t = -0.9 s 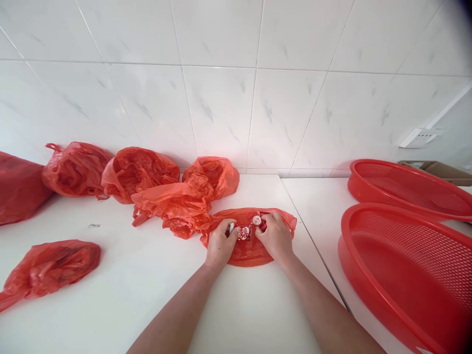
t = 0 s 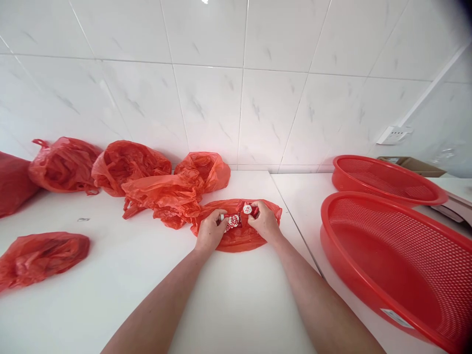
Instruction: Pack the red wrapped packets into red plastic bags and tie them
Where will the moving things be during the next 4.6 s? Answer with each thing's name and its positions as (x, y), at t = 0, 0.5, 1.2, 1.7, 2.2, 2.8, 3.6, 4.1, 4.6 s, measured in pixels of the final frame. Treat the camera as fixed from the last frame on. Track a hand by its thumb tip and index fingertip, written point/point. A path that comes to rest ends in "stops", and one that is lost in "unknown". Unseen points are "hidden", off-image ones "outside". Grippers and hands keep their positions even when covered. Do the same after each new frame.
left hand: (227, 218)/(228, 215) (227, 220)/(228, 213) (226, 223)/(228, 214) (225, 224)/(229, 214) (222, 225)/(229, 214) (221, 224)/(227, 212) (221, 218)/(219, 209) (224, 215)/(223, 209) (216, 217)/(220, 212)
right hand: (252, 216)/(250, 207) (254, 220)/(249, 208) (253, 222)/(244, 207) (253, 223)/(249, 208) (253, 223)/(249, 208) (254, 221)/(251, 208) (254, 220)/(253, 208) (277, 205)/(279, 198) (275, 207)/(280, 215)

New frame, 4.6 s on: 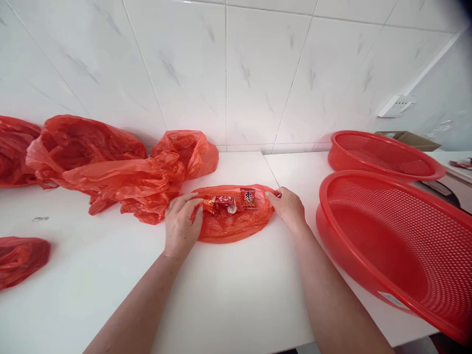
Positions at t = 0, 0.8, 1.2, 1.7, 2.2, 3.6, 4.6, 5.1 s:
red plastic bag: (230, 214) (229, 218) (231, 187) (214, 196) (211, 197) (224, 217) (231, 218) (228, 217)
left hand: (200, 208)/(205, 201) (190, 197)/(181, 184) (162, 136)/(144, 113) (165, 183)/(142, 151) (187, 192)/(176, 180) (212, 187)/(210, 196) (219, 190)/(221, 195) (212, 186)/(215, 195)
right hand: (267, 192)/(273, 200) (264, 189)/(262, 179) (279, 135)/(279, 126) (271, 167)/(291, 143) (233, 182)/(232, 170) (226, 180)/(217, 183) (223, 192)/(227, 200) (238, 179)/(223, 202)

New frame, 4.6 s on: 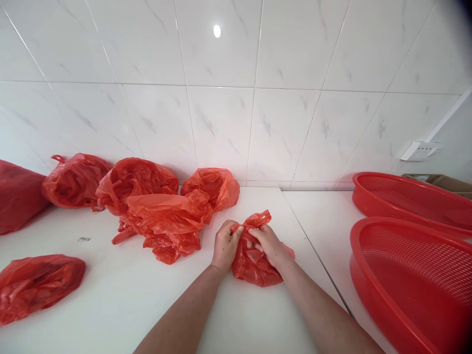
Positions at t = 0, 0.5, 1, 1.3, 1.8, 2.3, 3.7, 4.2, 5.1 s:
left hand: (244, 227)/(245, 232) (238, 223)/(240, 232) (236, 223)/(235, 229) (241, 227)/(237, 232) (244, 230)/(241, 233) (233, 225)/(232, 225) (210, 214)/(220, 230) (209, 219)/(220, 227) (239, 234)/(240, 231)
right hand: (248, 230)/(251, 238) (263, 218)/(248, 241) (247, 239)/(243, 218) (252, 236)/(247, 233) (252, 233)/(245, 226) (271, 220)/(270, 213) (272, 219)/(271, 225) (276, 220)/(273, 220) (267, 231)/(262, 227)

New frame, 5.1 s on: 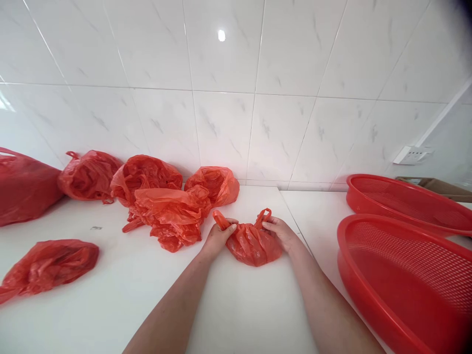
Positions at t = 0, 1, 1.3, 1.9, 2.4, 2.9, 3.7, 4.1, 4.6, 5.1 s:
red plastic bag: (253, 244) (251, 243) (251, 244) (250, 248) (245, 239) (248, 235) (249, 238) (249, 244) stops
left hand: (237, 225)/(238, 223) (224, 215)/(233, 217) (225, 215)/(233, 220) (225, 217)/(232, 222) (216, 214)/(224, 223) (225, 220)/(228, 216) (224, 219)/(226, 222) (233, 228)/(230, 229) (236, 228)/(233, 228) (241, 238)/(233, 214)
right hand: (263, 223)/(259, 220) (263, 216)/(260, 217) (262, 217)/(260, 217) (261, 218)/(258, 217) (262, 213)/(259, 215) (261, 215)/(257, 210) (263, 216)/(261, 214) (253, 230)/(249, 219) (250, 233)/(247, 231) (251, 234)/(245, 231)

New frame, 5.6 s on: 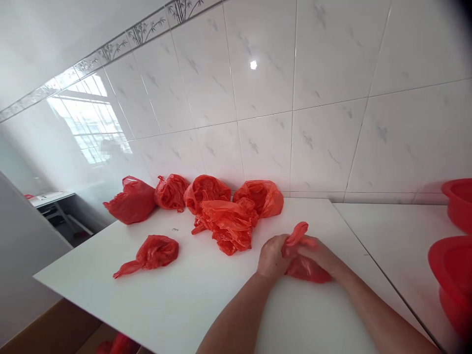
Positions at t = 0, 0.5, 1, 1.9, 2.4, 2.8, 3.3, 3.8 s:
red plastic bag: (304, 263) (278, 299) (174, 266) (161, 269) stops
red plastic bag: hidden hidden hidden (230, 212) (239, 219) (253, 239) (283, 251) (283, 238)
left hand: (294, 257)/(293, 240) (259, 293)/(257, 298) (168, 269)/(162, 252) (238, 238)/(231, 220) (246, 245)/(246, 236) (244, 233)/(243, 224) (284, 271)/(285, 248) (257, 235)/(257, 235)
right hand: (297, 246)/(293, 247) (301, 237)/(298, 237) (300, 238)/(297, 237) (283, 242)/(280, 231) (256, 234)/(252, 231) (290, 255)/(280, 253) (322, 269)/(304, 259) (353, 250)/(338, 242)

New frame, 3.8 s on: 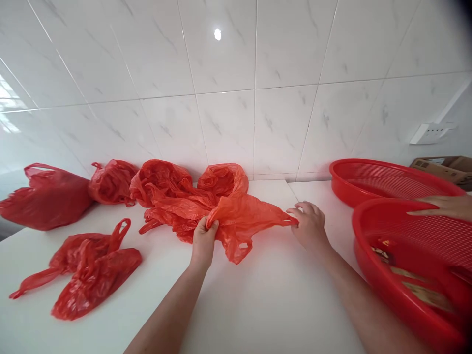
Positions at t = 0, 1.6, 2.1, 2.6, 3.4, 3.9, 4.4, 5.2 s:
red plastic bag: (243, 220) hidden (270, 234) (261, 235) (265, 236) (265, 238) (263, 239) (258, 235)
left hand: (218, 221)/(219, 220) (252, 263)/(254, 253) (233, 231)/(229, 218) (242, 238)/(253, 225) (249, 237)/(255, 229) (260, 253)/(259, 222) (256, 251)/(254, 221) (255, 243)/(253, 221)

